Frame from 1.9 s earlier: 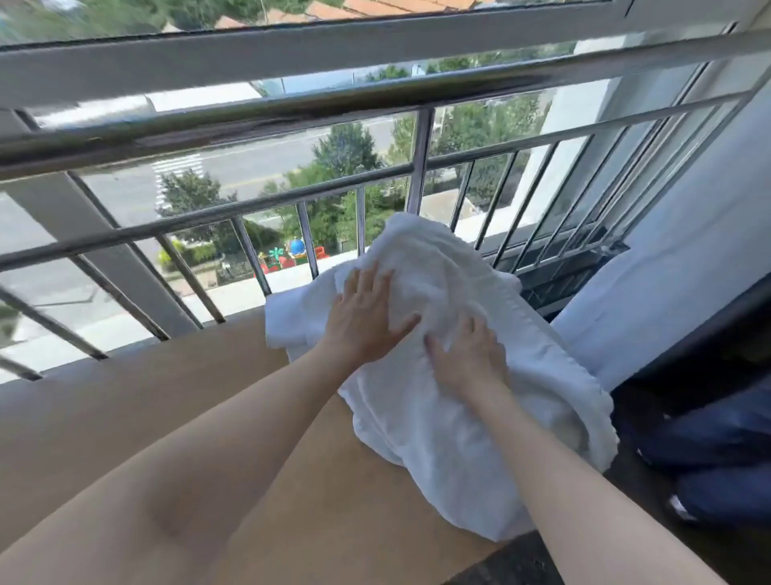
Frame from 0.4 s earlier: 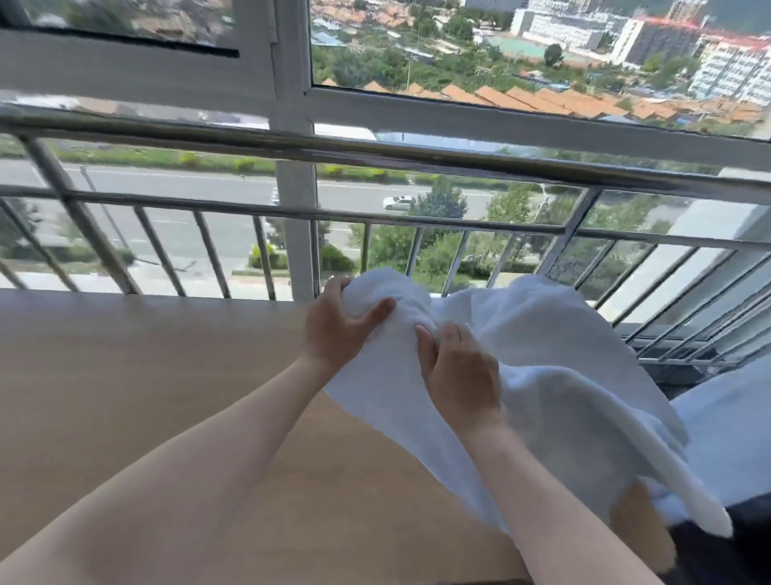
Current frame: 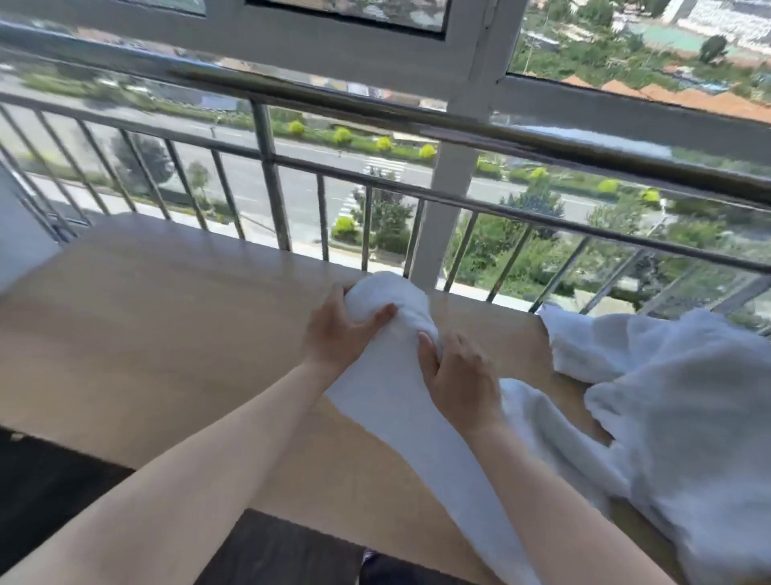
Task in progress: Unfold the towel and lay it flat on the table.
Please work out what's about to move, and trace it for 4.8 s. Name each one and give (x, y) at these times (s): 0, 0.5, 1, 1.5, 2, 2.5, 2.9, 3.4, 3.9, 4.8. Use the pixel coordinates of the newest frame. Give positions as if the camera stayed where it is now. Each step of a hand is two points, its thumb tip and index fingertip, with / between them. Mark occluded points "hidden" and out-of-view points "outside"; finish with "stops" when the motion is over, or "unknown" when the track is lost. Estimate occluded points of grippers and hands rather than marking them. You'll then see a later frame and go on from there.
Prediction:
white hotel towel: (446, 416) (327, 367) (289, 363) (245, 358) (239, 353) (240, 351) (231, 343) (237, 344) (233, 337) (244, 350)
left hand: (393, 303)/(358, 285) (218, 291)/(187, 284) (180, 296)/(186, 318) (175, 279)/(200, 307) (153, 282)/(171, 282) (132, 293)/(137, 311) (128, 282)/(143, 286) (170, 269)/(178, 256) (103, 313)/(124, 321) (162, 336)/(176, 315)
right hand: (427, 336)/(443, 357) (248, 308)/(265, 327) (216, 320)/(230, 335) (181, 297)/(217, 295) (178, 311)/(214, 299) (187, 320)/(218, 298) (184, 322)/(213, 299) (171, 322)/(201, 300) (177, 311)/(209, 293) (184, 344)/(211, 323)

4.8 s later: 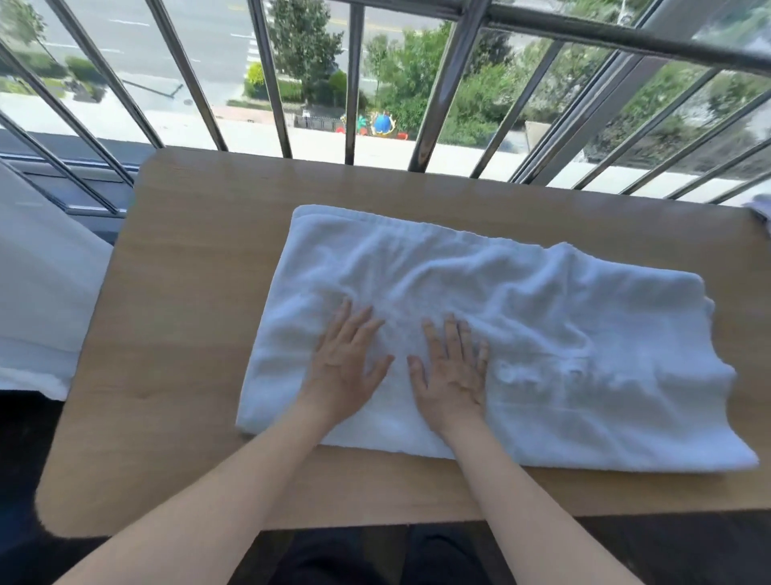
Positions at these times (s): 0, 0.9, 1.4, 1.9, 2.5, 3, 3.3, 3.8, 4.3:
white hotel towel: (494, 344) (524, 327) (605, 327) (627, 301) (633, 306) (650, 312) (646, 313) (632, 312) (594, 314)
left hand: (391, 355)/(380, 316) (625, 345)/(617, 305) (691, 311)/(666, 278) (678, 260)/(663, 240) (683, 253)/(669, 245) (713, 265)/(690, 249) (716, 277)/(695, 258) (672, 299)/(657, 264) (614, 317)/(588, 278)
right hand: (415, 355)/(428, 316) (666, 358)/(684, 340) (686, 359)/(718, 362) (705, 327)/(714, 335) (708, 352)/(714, 368) (760, 374)/(738, 389) (759, 375)/(740, 391) (724, 354)/(727, 335) (699, 315)/(719, 294)

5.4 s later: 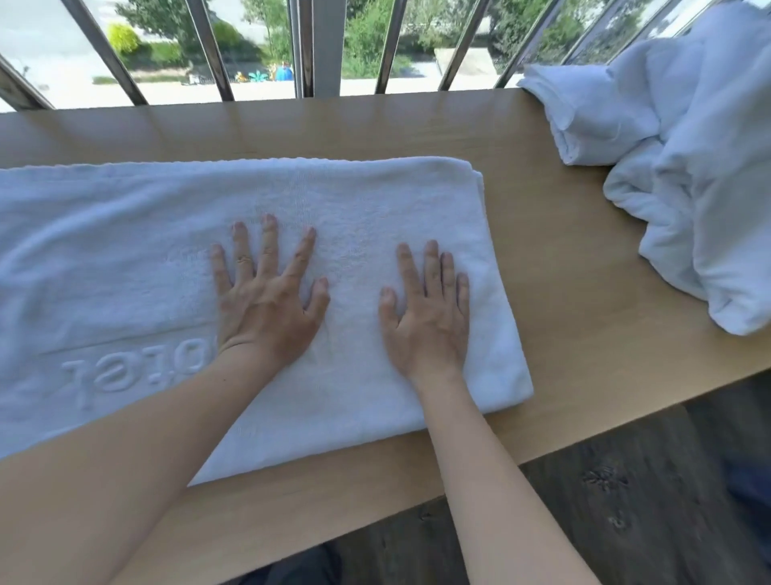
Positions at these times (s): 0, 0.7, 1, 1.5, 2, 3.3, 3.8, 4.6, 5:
left hand: (320, 278)/(305, 228) (314, 281)/(299, 232) (310, 284)/(299, 236) (159, 399)/(168, 340) (1, 428)/(2, 364) outside outside outside outside
right hand: (394, 289)/(413, 245) (388, 329)/(414, 283) (452, 335)/(476, 296) (166, 372)/(196, 315) (46, 379)/(68, 311) (58, 374)/(80, 307) stops

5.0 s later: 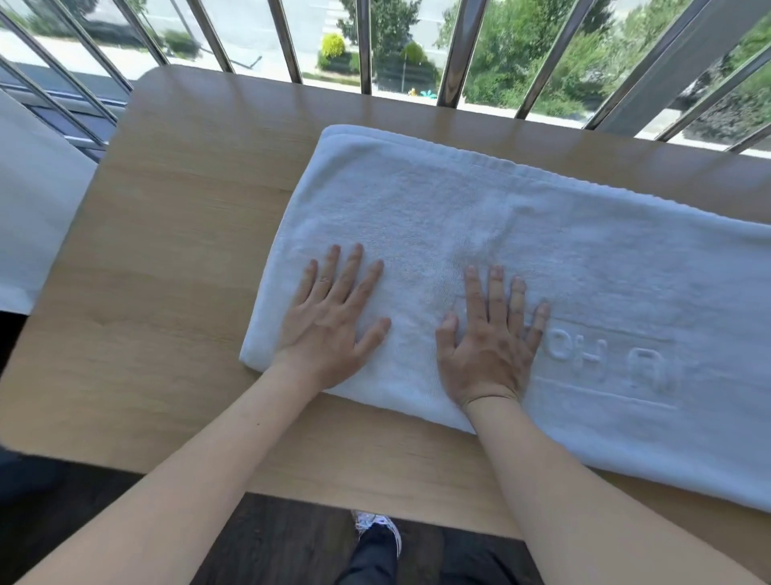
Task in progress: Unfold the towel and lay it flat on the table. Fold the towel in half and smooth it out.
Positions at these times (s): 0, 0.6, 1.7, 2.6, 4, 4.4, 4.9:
white hotel towel: (572, 308) (572, 308) (708, 313) (589, 299) (401, 261) (396, 259) (420, 271)
left hand: (385, 317)/(374, 259) (552, 348)/(547, 293) outside (686, 163)/(680, 148) (334, 179)/(312, 167) (340, 261)/(286, 194) (379, 282)/(382, 234)
right hand: (453, 314)/(478, 270) (561, 353)/(574, 312) outside (653, 299)/(660, 325) (344, 251)/(334, 249) (446, 260)/(459, 239) (472, 283)/(488, 257)

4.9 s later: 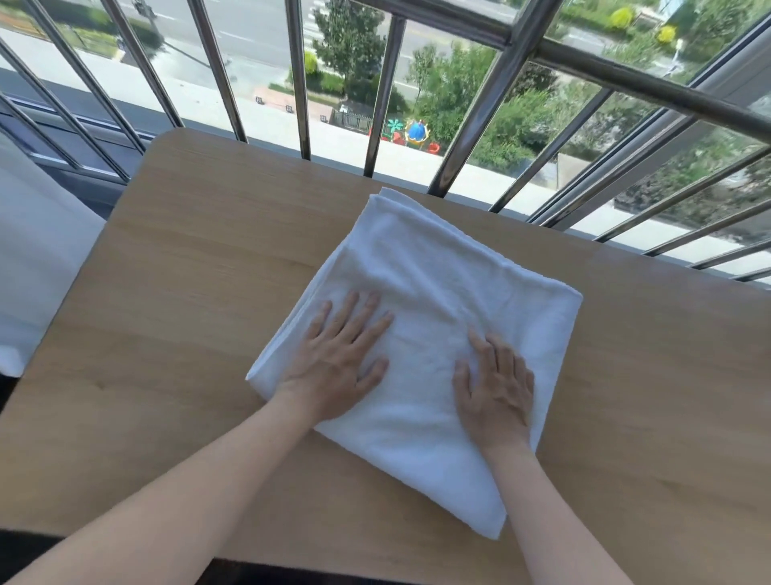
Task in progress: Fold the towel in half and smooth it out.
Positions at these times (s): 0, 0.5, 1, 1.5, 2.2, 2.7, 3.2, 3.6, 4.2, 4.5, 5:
white hotel towel: (419, 352) (449, 361) (473, 333) (466, 332) (469, 339) stops
left hand: (383, 360)/(385, 313) (453, 406)/(429, 357) (478, 357)/(472, 316) (483, 372)/(470, 323) (483, 371)/(478, 322) (454, 399)/(450, 362) (445, 286)/(463, 255) (460, 242)/(462, 211) (478, 316)/(483, 285) (447, 378)/(450, 333) (445, 385)/(447, 339)
right hand: (461, 363)/(473, 338) (472, 373)/(502, 401) (503, 394)/(495, 364) (508, 324)/(510, 283) (518, 330)/(532, 295) (480, 368)/(486, 329) (451, 365)/(474, 327) (452, 364)/(477, 325) (463, 361)/(479, 328) (473, 374)/(481, 338) (477, 310)/(473, 275)

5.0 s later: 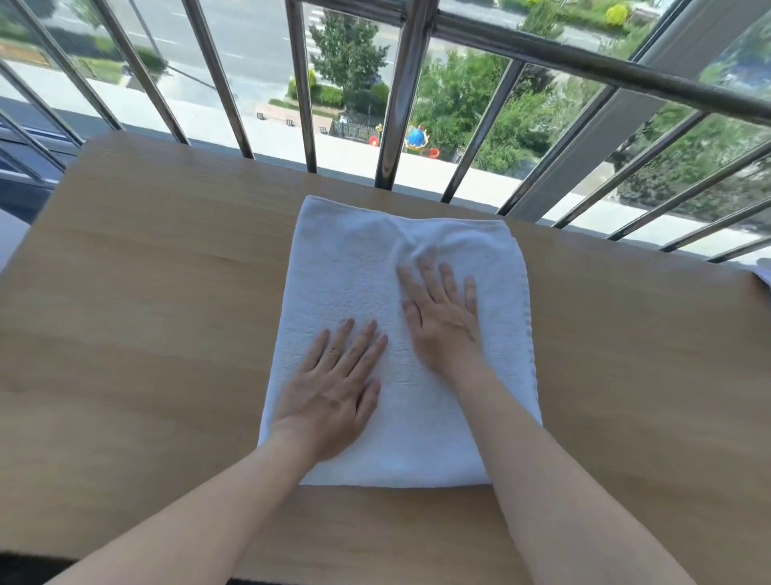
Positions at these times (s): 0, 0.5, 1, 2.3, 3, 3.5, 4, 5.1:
white hotel towel: (404, 340) (404, 340) (404, 340) (402, 361) (411, 321) (421, 265) (408, 265) (420, 258)
left hand: (373, 378)/(377, 331) (368, 380)/(375, 332) (369, 388)/(374, 341) (326, 499)/(323, 430) (293, 371)/(300, 336) (323, 195)/(321, 221) (345, 193)/(316, 215) (340, 198)/(304, 216)
right hand: (411, 299)/(408, 264) (427, 265)/(440, 233) (475, 383)/(500, 350) (465, 497)/(484, 444) (500, 391)/(516, 401) (498, 216)/(513, 222) (479, 226)/(503, 232) (491, 224)/(521, 206)

